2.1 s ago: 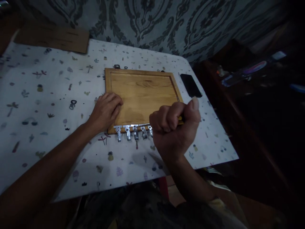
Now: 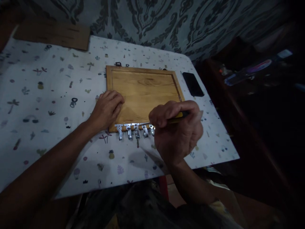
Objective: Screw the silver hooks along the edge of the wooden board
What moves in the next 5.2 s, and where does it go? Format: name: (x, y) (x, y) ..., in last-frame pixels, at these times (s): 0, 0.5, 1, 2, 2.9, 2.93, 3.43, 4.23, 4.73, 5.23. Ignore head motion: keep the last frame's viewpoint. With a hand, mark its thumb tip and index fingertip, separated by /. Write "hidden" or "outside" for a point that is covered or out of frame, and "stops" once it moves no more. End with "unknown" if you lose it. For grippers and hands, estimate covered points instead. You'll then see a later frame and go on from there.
yellow-handled screwdriver: (169, 118) (164, 119) (154, 123) (165, 122) (158, 116) (158, 115) (148, 116) (141, 114) (150, 117) (154, 118)
right hand: (194, 107)/(170, 124) (186, 105)/(164, 118) (161, 113)/(152, 122) (192, 86)/(167, 127) (187, 79)/(161, 121) (186, 79)/(161, 121) (160, 85)/(145, 122) (141, 78)/(145, 118) (158, 82)/(155, 124) (166, 80)/(165, 125)

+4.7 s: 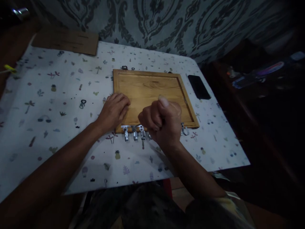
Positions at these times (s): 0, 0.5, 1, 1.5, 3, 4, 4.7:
yellow-handled screwdriver: (158, 119) (162, 120) (161, 121) (156, 125) (151, 116) (148, 117) (141, 121)
right hand: (168, 87)/(162, 126) (176, 86)/(172, 127) (167, 91)/(169, 128) (168, 97)/(164, 132) (159, 94)/(152, 123) (160, 98)/(148, 125) (148, 105)/(140, 131)

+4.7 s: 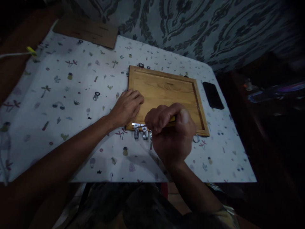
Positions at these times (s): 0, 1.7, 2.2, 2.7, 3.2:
yellow-handled screwdriver: (167, 120) (166, 119) (169, 157) (192, 191) (161, 132)
left hand: (140, 103)/(142, 106) (140, 104)/(141, 105) (142, 96)/(140, 95) (169, 193)/(163, 182) (165, 143)/(151, 129)
right hand: (179, 104)/(163, 131) (190, 82)/(153, 114) (130, 186)/(116, 171) (159, 213)/outside (175, 204)/(172, 205)

